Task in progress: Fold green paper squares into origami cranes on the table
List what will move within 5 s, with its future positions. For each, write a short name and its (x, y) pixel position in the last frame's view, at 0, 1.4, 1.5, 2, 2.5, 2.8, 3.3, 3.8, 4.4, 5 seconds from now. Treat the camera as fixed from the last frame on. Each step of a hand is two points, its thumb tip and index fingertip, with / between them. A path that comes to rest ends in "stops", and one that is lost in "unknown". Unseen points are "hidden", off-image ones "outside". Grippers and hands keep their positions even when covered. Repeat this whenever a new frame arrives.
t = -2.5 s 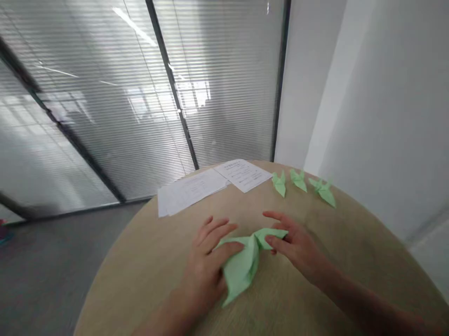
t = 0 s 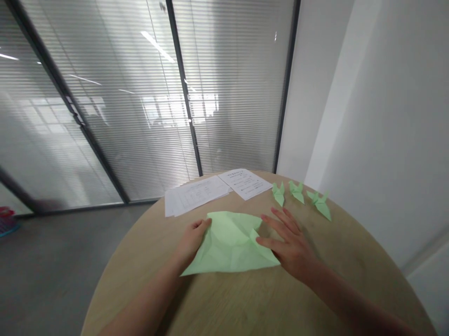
green origami paper sheet: (232, 245) (242, 256) (242, 255) (240, 253) (237, 254) (243, 250) (247, 250) (244, 248) (244, 246) (248, 243)
left hand: (213, 220)/(211, 229) (237, 249)/(231, 231) (234, 248)/(227, 229) (205, 236)/(203, 231) (219, 243)/(217, 235) (218, 245)/(219, 233) (214, 243)/(214, 227) (238, 267)/(233, 239) (214, 266)/(207, 243) (243, 238)/(239, 222)
right hand: (271, 241)/(257, 243) (257, 253)/(252, 234) (259, 255)/(254, 235) (265, 257)/(263, 235) (243, 249)/(242, 229) (247, 244)/(246, 226) (256, 232)/(256, 218) (252, 233)/(253, 218) (268, 235)/(267, 219) (259, 268)/(254, 243)

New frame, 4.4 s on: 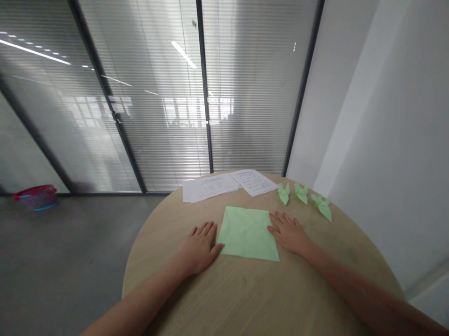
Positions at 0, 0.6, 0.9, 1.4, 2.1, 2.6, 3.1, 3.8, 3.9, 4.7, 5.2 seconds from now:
green origami paper sheet: (248, 232) (252, 231) (249, 233) (246, 228) (248, 234) (249, 225) (249, 221) (243, 220) (242, 220) (203, 215) (181, 213)
left hand: (221, 244)/(216, 227) (247, 226)/(245, 214) (240, 218)/(235, 206) (230, 214)/(226, 211) (229, 216)/(225, 210) (228, 206)/(226, 210) (231, 209)/(228, 213) (225, 203)/(221, 207) (224, 204)/(221, 206) (187, 198)/(189, 201) (193, 202)/(190, 195)
right hand: (270, 227)/(270, 215) (259, 251)/(256, 232) (263, 253)/(259, 233) (263, 235)/(258, 229) (264, 218)/(265, 217) (267, 208)/(265, 209) unknown

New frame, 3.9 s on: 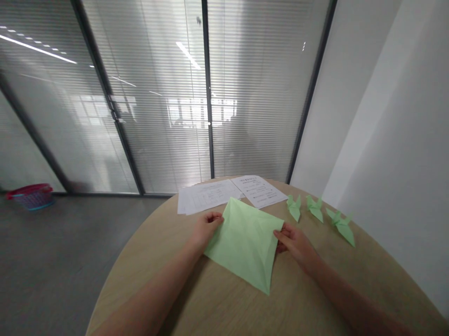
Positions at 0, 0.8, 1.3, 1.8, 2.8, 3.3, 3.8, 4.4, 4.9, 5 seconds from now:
green origami paper sheet: (246, 241) (201, 231) (175, 227) stops
green origami crane: (342, 226) (342, 226) (342, 226) (342, 226) (342, 226) (342, 226) (329, 221) (310, 222) (271, 266) (272, 269)
left hand: (226, 219)/(222, 220) (183, 210)/(185, 212) (190, 214)/(187, 205) (194, 218)/(189, 208) (189, 199)/(190, 195) (223, 227)/(229, 239) (220, 220)/(223, 234) (234, 218)/(237, 233) (249, 247)/(253, 235) (251, 249)/(255, 239)
right hand: (272, 231)/(269, 229) (272, 234)/(270, 223) (271, 238)/(268, 230) (271, 237)/(268, 224) (295, 222)/(287, 216) (348, 219)/(362, 209) (334, 218)/(342, 210) (312, 208)/(311, 209) (268, 251)/(267, 253) (267, 253)/(267, 256)

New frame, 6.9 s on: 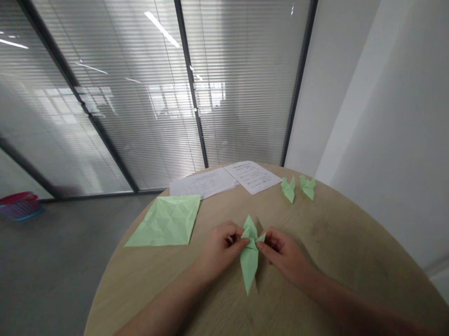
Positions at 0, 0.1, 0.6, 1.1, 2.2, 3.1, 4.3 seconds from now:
green origami crane: (250, 247) (250, 245) (244, 227) (247, 228) (252, 234) (254, 243) (248, 245)
left hand: (248, 239)/(244, 246) (246, 236)/(242, 244) (236, 220)/(232, 226) (241, 224)/(237, 225) (243, 236)/(247, 232) (246, 249)/(248, 242) (242, 228)/(242, 236)
right hand: (254, 243)/(260, 247) (255, 242)/(260, 246) (260, 235)/(265, 240) (252, 245)/(260, 246) (255, 241)/(256, 244) (253, 250)/(257, 247) (253, 247)/(257, 255)

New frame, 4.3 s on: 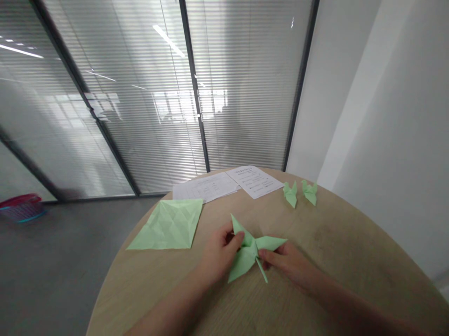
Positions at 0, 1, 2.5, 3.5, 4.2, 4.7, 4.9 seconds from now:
green origami crane: (250, 249) (259, 241) (254, 240) (255, 242) (260, 234) (256, 235) (256, 238)
left hand: (245, 232)/(244, 240) (252, 248)/(256, 245) (248, 239)/(254, 243) (252, 239)/(250, 241) (254, 241)/(255, 237) (242, 236)/(250, 233) (241, 235)/(247, 240)
right hand: (256, 251)/(260, 260) (261, 242)/(264, 252) (273, 245)/(272, 251) (262, 241)/(263, 233) (265, 236)/(260, 236) (262, 246)/(261, 242) (263, 253)/(261, 247)

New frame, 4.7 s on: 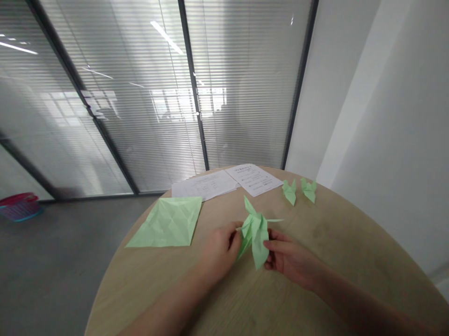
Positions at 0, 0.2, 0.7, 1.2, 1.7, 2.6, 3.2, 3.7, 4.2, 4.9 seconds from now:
green origami crane: (255, 232) (256, 235) (254, 230) (255, 246) (253, 238) (253, 235) (251, 228) (254, 222) (257, 226) (250, 218)
left hand: (242, 233)/(249, 230) (240, 232)/(247, 237) (240, 225)/(240, 236) (244, 235)/(242, 235) (240, 231)/(235, 235) (237, 231)/(236, 237) (236, 220)/(230, 228) (232, 217)/(229, 223) (227, 215)/(226, 219) (234, 219)/(229, 226)
right hand: (261, 243)/(260, 239) (262, 250)/(261, 244) (265, 253)/(263, 246) (262, 257)/(259, 250) (265, 257)/(257, 246) (265, 251)/(256, 243) (269, 236)/(262, 231) (272, 230)/(263, 227) unknown

